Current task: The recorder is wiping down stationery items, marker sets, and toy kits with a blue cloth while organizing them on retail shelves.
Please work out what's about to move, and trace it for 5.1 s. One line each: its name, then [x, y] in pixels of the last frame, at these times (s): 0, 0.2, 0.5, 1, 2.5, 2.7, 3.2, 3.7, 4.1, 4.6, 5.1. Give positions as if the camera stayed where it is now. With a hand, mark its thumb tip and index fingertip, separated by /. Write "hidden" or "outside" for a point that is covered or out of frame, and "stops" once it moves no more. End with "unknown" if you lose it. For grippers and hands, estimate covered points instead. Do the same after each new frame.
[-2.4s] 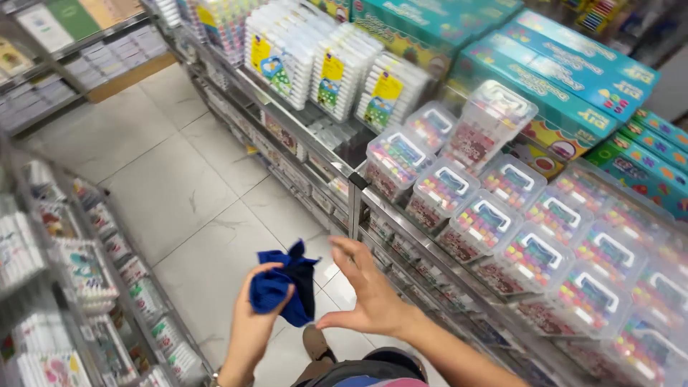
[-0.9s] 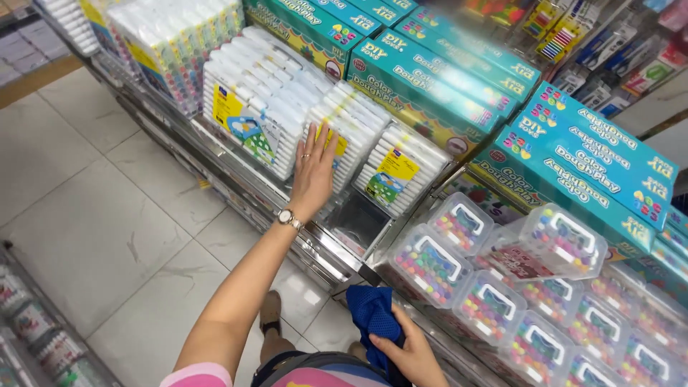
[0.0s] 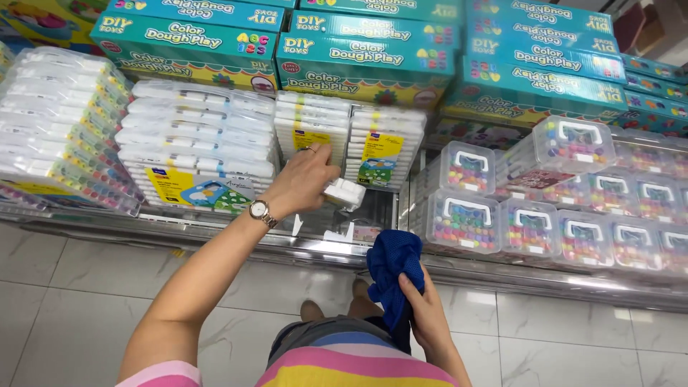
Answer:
blue cloth: [394, 271] [408, 261] [337, 236] [364, 222] [358, 182] [337, 205] [406, 255] [395, 277] [397, 283] stops
flat white marker pack with yellow label: [331, 190] [350, 215] [314, 250] [330, 273] [387, 246] [372, 256] [334, 235] [329, 191] [320, 171] [311, 165] [312, 167]
left hand: [318, 191]/[327, 181] [336, 227]/[336, 204] [334, 265]/[328, 243] [336, 279]/[313, 257] [335, 262]/[333, 238] [327, 262]/[329, 243] [303, 241]/[285, 214] [329, 199]/[344, 166] [317, 175]/[337, 145] [324, 158]/[345, 124] [374, 146]/[382, 124]
right hand: [404, 277]/[407, 256] [413, 264]/[410, 247] [356, 261]/[368, 215] [358, 251]/[356, 222] [370, 214]/[363, 208] [383, 220]/[372, 220] [403, 233]/[386, 240] [408, 261]/[392, 259] [414, 271]/[397, 269] [412, 274]/[395, 273] [409, 277]/[393, 274]

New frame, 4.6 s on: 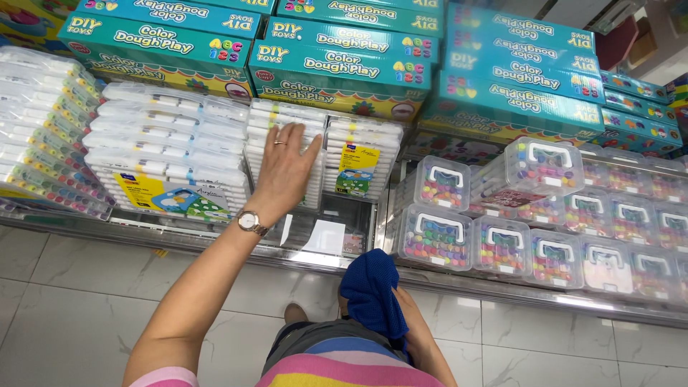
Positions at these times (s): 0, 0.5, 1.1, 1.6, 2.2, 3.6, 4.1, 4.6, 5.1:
blue cloth: [372, 293] [370, 296] [364, 290] [397, 258] [356, 217] [364, 293] [376, 291] [370, 289] [389, 302]
flat white marker pack with yellow label: [357, 168] [357, 168] [369, 177] [363, 196] [336, 259] [367, 202] [372, 171] [366, 164] [366, 164]
left hand: [302, 166]/[322, 134] [354, 155]/[362, 134] [374, 177]/[376, 160] [343, 197]/[328, 183] [342, 268]/[331, 246] [371, 213]/[370, 181] [380, 168]/[388, 146] [325, 186]/[318, 140] [411, 253]/[400, 184]
right hand: [390, 285]/[373, 282] [386, 288]/[371, 283] [378, 283]/[363, 279] [388, 272]/[390, 247] [364, 232]/[372, 201] [382, 267]/[363, 272] [395, 264]/[372, 263] [394, 267]/[375, 265] [405, 275]/[380, 272]

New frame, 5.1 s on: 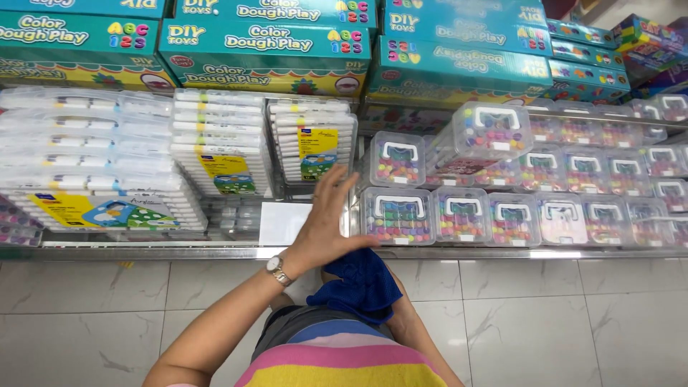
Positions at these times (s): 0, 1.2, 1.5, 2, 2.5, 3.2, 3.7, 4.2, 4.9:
blue cloth: [360, 286] [416, 263] [367, 226] [312, 194] [358, 219] [386, 227] [361, 219] [498, 263] [478, 213]
clear handled box of colored markers: [397, 217] [330, 229] [304, 254] [319, 257] [321, 280] [339, 267] [324, 255] [377, 235] [399, 217]
left hand: [373, 237]/[351, 168] [324, 276]/[289, 204] [307, 300]/[264, 209] [312, 309]/[271, 201] [300, 324]/[287, 212] [333, 307]/[308, 216] [342, 281]/[311, 215] [372, 272]/[340, 200] [400, 253]/[364, 182]
right hand: [373, 257]/[349, 258] [428, 264]/[411, 250] [365, 268]/[363, 230] [372, 216]/[346, 214] [360, 234]/[341, 233] [410, 241]/[388, 214] [338, 270]/[331, 231] [552, 265]/[533, 246] [528, 210]/[482, 210]

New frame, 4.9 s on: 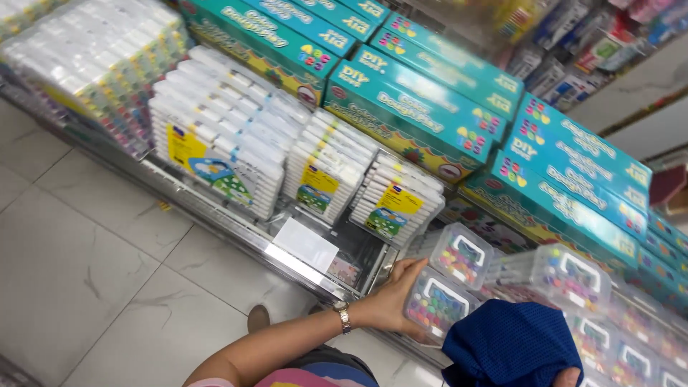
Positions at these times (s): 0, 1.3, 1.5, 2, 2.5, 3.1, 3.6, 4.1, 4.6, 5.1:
blue cloth: [511, 344] [170, 255] [147, 247] [75, 199] [67, 149] [86, 164] outside outside outside outside
left hand: [421, 339]/[418, 256] [112, 278]/[106, 259] [104, 280]/[97, 265] [61, 236]/[52, 225] [14, 191]/[2, 186] outside outside outside outside outside
right hand: [564, 369]/[516, 342] [194, 218]/[191, 230] [162, 209]/[160, 223] [80, 157]/[86, 171] [57, 107]/[61, 123] [71, 119]/[80, 142] outside outside outside outside

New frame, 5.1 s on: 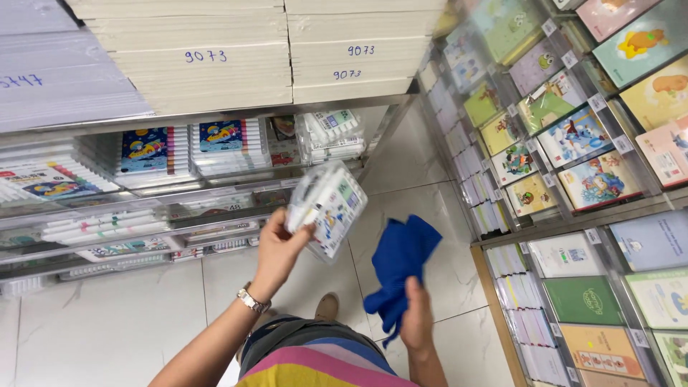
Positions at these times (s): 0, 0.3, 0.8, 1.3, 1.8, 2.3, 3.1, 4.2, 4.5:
blue cloth: [400, 267] [389, 217] [409, 260] [409, 297] [423, 312] [416, 313] [388, 271] [368, 239] [408, 253]
white marker case with handle and cartoon label: [328, 209] [356, 244] [376, 254] [390, 253] [412, 268] [405, 266] [394, 212] [357, 202] [375, 220]
white marker case with handle and cartoon label: [331, 127] [331, 127] [331, 127] [331, 127] [336, 120] [328, 124] [348, 228] [336, 231] [337, 230]
left hand: [310, 224]/[306, 217] [351, 254]/[341, 245] [348, 241]/[348, 230] [350, 182]/[339, 178] [332, 116]/[305, 106] [318, 125]/[314, 127] [358, 258]/[355, 241] [350, 259]/[335, 223] [337, 256]/[333, 228]
right hand: [418, 277]/[403, 259] [366, 245]/[374, 216] [419, 248]/[388, 228] [415, 260]/[404, 250] [436, 278]/[423, 270] [429, 275]/[417, 269] [397, 240]/[386, 227] [360, 282]/[353, 255] [432, 241]/[418, 230]

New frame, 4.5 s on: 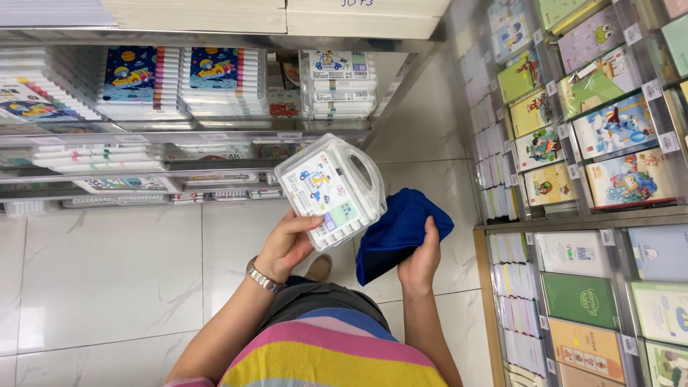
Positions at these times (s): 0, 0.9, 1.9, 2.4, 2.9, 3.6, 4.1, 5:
blue cloth: [401, 229] [419, 233] [398, 75] [387, 83] [369, 77] [466, 48] [450, 4] outside
white marker case with handle and cartoon label: [363, 188] [321, 97] hidden hidden hidden hidden hidden hidden
white marker case with handle and cartoon label: [325, 193] [298, 110] hidden hidden hidden [341, 106] [341, 106] hidden
left hand: [322, 221]/[324, 191] [281, 118]/[257, 105] [303, 75]/[280, 76] [326, 99]/[306, 100] [317, 128]/[305, 123] [399, 114]/[396, 117] outside outside
right hand: [429, 219]/[416, 206] [428, 219]/[422, 211] [365, 40]/[358, 40] [354, 55]/[346, 56] [341, 63]/[335, 68] [464, 19]/[450, 34] outside outside

